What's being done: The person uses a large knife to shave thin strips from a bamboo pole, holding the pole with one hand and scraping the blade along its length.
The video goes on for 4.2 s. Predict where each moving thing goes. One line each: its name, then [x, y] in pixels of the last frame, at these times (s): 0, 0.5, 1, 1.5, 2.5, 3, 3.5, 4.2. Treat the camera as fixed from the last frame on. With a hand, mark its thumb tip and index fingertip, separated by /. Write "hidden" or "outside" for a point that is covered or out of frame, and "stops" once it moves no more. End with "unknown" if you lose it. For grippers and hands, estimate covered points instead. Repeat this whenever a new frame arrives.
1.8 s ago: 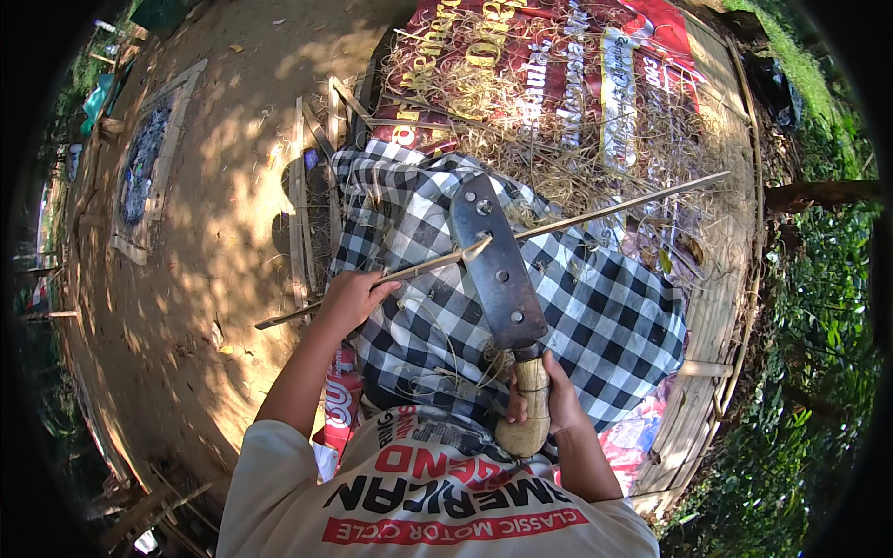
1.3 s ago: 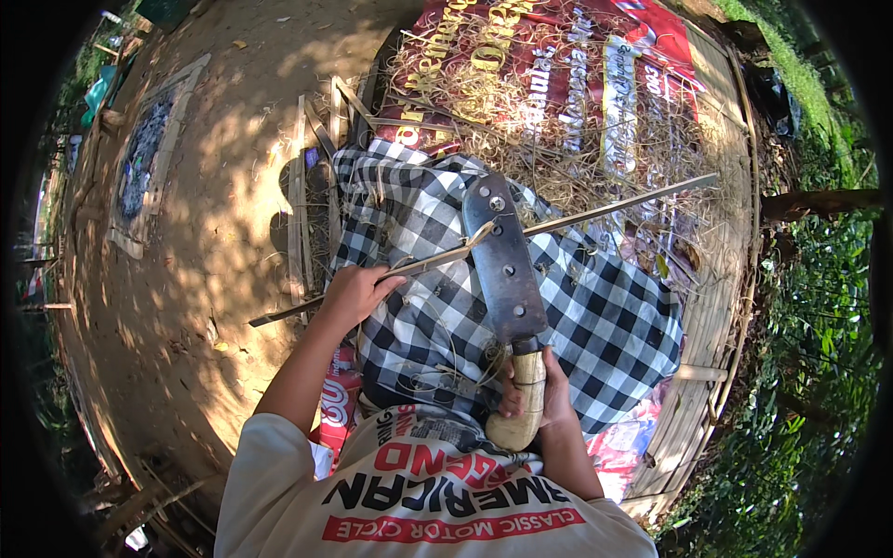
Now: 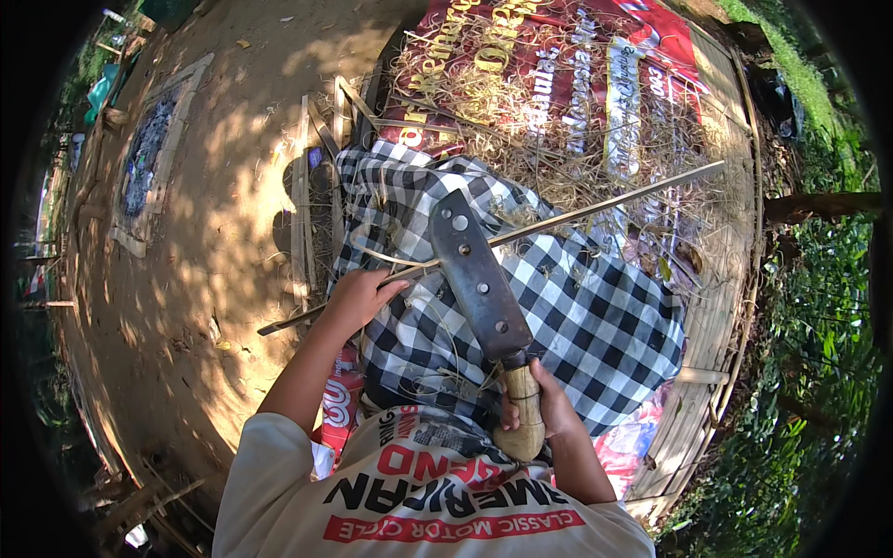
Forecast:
large knife with wooden handle: [498, 317] [624, 297] [618, 300] [630, 304] [675, 284] [741, 307] [768, 305] [518, 272]
long thin bamboo strip: [494, 243] [527, 159] [533, 80] [452, 28] [508, 246] [569, 258] [570, 274] [535, 217]
left hand: [408, 285]/[390, 284] [435, 198]/[439, 219] [452, 117]/[447, 116] [473, 23]/[481, 27] [559, 280]/[548, 268] [402, 239]/[415, 203] [385, 229]/[369, 222] [394, 310]/[383, 310]
right hand: [547, 354]/[510, 384] [622, 353]/[583, 356] [599, 359]/[578, 353] [584, 367]/[583, 357] [602, 350]/[631, 317] [685, 356]/[696, 326] [727, 345]/[735, 316] [539, 356]/[577, 326]

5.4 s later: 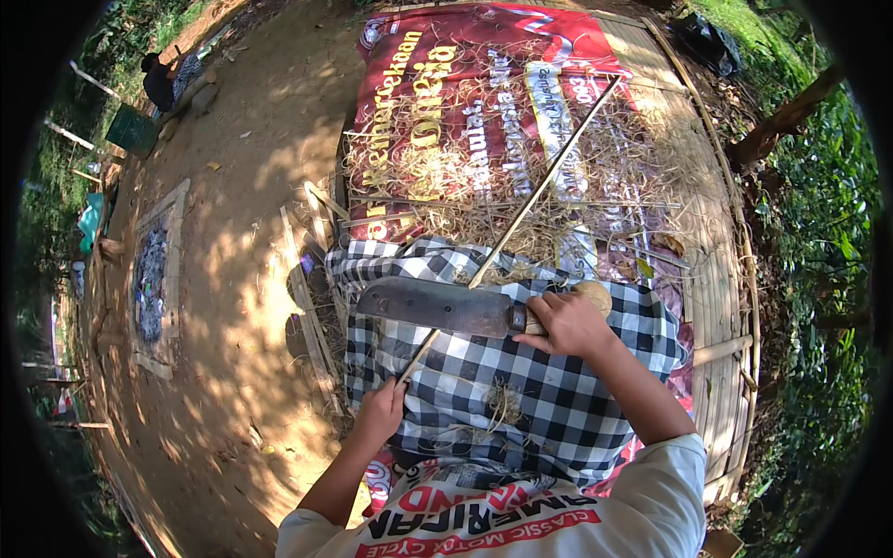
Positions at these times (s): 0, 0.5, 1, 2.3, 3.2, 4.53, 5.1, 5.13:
large knife with wooden handle: [479, 312] [491, 302] [493, 289] [521, 253] [612, 203] [685, 204] [727, 256] [722, 253]
long thin bamboo strip: [494, 255] [488, 253] [494, 254] [496, 266] [521, 252] [531, 262] [484, 235] [490, 233]
left hand: [403, 386]/[398, 390] [407, 386]/[400, 393] [408, 381]/[402, 388] [403, 384]/[395, 390] [393, 384]/[383, 388] [387, 379]/[374, 386] [382, 388]/[376, 400] [382, 388]/[376, 400]
right hand: [517, 338]/[540, 309] [523, 336]/[551, 313] [517, 324]/[547, 303] [556, 277]/[586, 258] [628, 237]/[652, 230] [683, 240]/[701, 259] [712, 266]/[714, 290] [710, 266]/[711, 289]

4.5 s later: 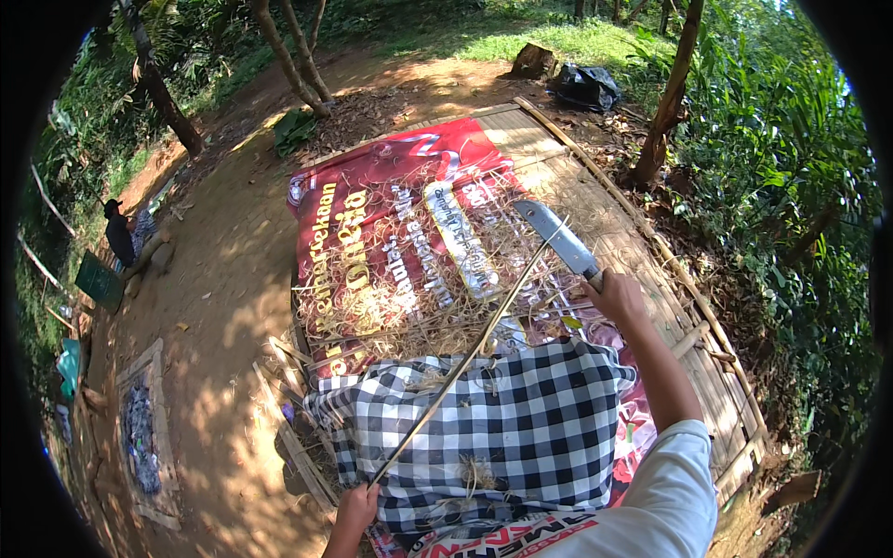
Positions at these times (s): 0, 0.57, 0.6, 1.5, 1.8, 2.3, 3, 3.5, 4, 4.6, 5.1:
large knife with wooden handle: [575, 254] [634, 274] [628, 274] [430, 358] [435, 379] [494, 294] [471, 321] [486, 293] [602, 233] [459, 325] [427, 390]
long thin bamboo strip: [469, 357] [425, 349] [428, 346] [444, 357] [446, 366] [448, 361] [441, 386] [447, 373] [445, 352] [430, 365] [438, 372]
left hand: [377, 486]/[369, 495] [377, 496]/[376, 509] [376, 495]/[375, 509] [386, 500]/[384, 519] [387, 501]/[383, 513] [387, 502]/[382, 511] [383, 505]/[376, 514] [382, 503]/[375, 511] [383, 502]/[380, 509] [380, 500]/[386, 516] [392, 503]/[389, 517]
right hand: [584, 283]/[609, 289] [624, 289]/[637, 307] [622, 290]/[634, 308] [462, 387]/[489, 377] [463, 394]/[486, 369] [514, 327]/[537, 319] [501, 326]/[525, 313] [508, 313]/[532, 300] [595, 245]/[606, 268] [485, 361]/[506, 356] [455, 411]/[476, 389]

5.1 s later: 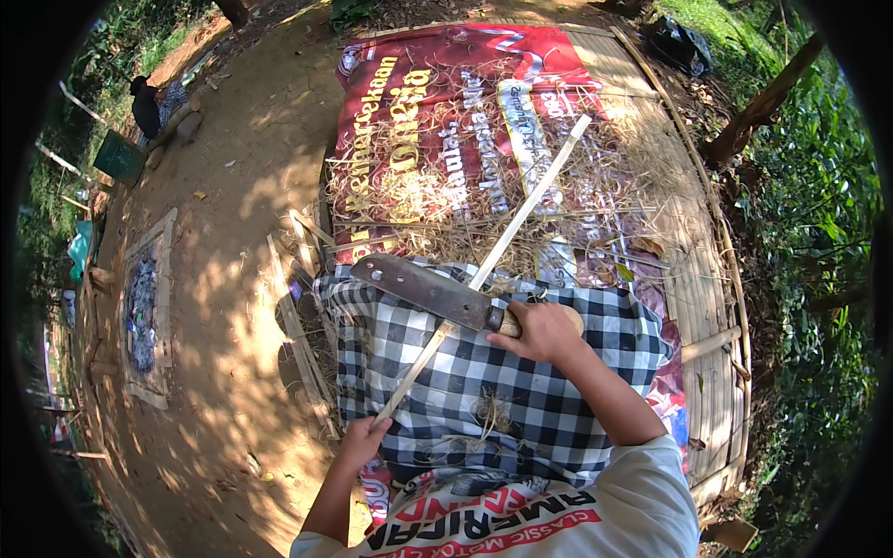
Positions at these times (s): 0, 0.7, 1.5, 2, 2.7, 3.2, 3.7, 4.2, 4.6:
large knife with wooden handle: [463, 306] [471, 305] [481, 285] [515, 267] [529, 255] [683, 216] [485, 278] [462, 316] [487, 296]
long thin bamboo strip: [474, 285] [478, 291] [476, 300] [472, 309] [478, 301] [480, 298] [475, 296] stops
left hand: [390, 421]/[383, 434] [389, 424]/[381, 439] [387, 428]/[378, 440] [390, 426]/[378, 439] [383, 429]/[373, 440] [381, 437]/[374, 447] [382, 431]/[374, 439] [386, 431]/[381, 442] [391, 426]/[383, 439]
right hand: [490, 338]/[516, 317] [499, 331]/[530, 313] [508, 311]/[538, 296] [549, 282]/[572, 266] [558, 276]/[585, 261] [672, 233]/[672, 253] [514, 323]/[539, 312] [498, 337]/[525, 309] [526, 312]/[548, 284]

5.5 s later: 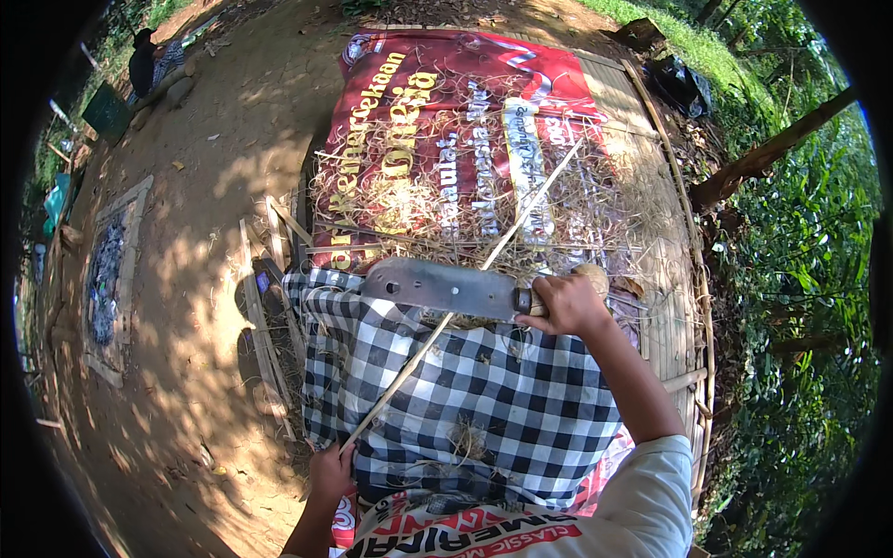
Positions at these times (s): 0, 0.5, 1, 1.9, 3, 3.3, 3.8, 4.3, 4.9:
large knife with wooden handle: [483, 293] [491, 282] [538, 242] [502, 293] [420, 361] [441, 362] [619, 254] [547, 254] [581, 258]
long thin bamboo strip: [458, 306] [454, 310] [460, 317] [447, 322] [436, 337] [443, 332] [461, 328] [469, 310] [472, 323]
left hand: [351, 448]/[343, 457] [348, 446]/[340, 454] [339, 448]/[329, 457] [327, 458]/[322, 461] [332, 470]/[325, 469] [335, 469]/[329, 468] [343, 461]/[334, 463] [358, 427]/[346, 429] [359, 424]/[348, 425]
right hand: [522, 312]/[551, 289] [521, 313]/[551, 290] [557, 286]/[585, 273] [542, 313]/[569, 285] [454, 395]/[483, 372] [478, 382]/[506, 355] [612, 302]/[622, 306] [569, 318]/[566, 311] [565, 314]/[572, 311]

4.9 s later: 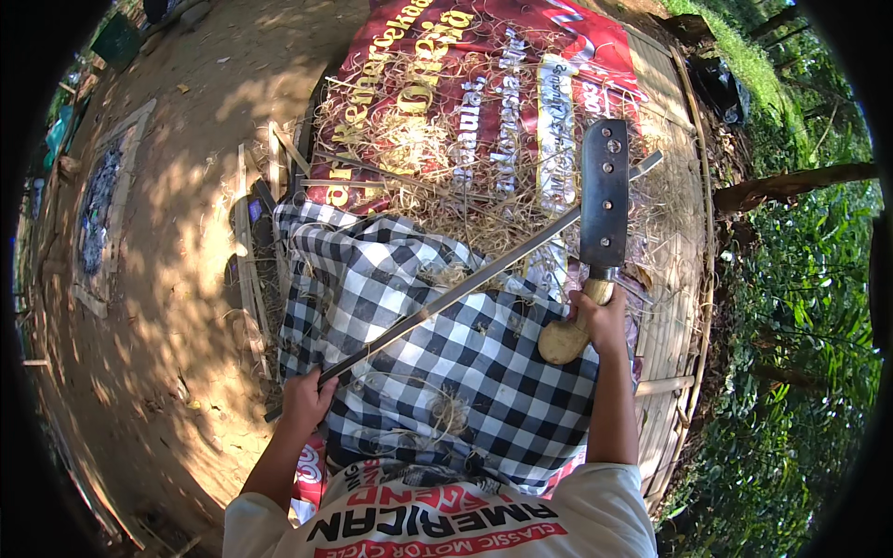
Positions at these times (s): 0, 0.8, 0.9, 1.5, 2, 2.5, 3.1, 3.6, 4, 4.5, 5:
large knife with wooden handle: [603, 237] [650, 225] [612, 235] [614, 220] [571, 236] [533, 264] [540, 244] [474, 305] [502, 298] [610, 212] [601, 230]
long thin bamboo strip: [472, 283] [489, 255] [478, 246] [483, 254] [472, 252] [468, 258] [470, 258] [471, 261] [482, 256] [487, 272] [481, 261]
right hand: [574, 294]/[582, 292] [618, 288]/[622, 286] [602, 299]/[608, 295] [597, 292]/[603, 285] [561, 312]/[566, 303] [542, 328]/[547, 322] [533, 322]/[538, 316] [493, 370]/[497, 357] [509, 371]/[515, 361] [595, 280]/[601, 283] [597, 296]/[602, 294]

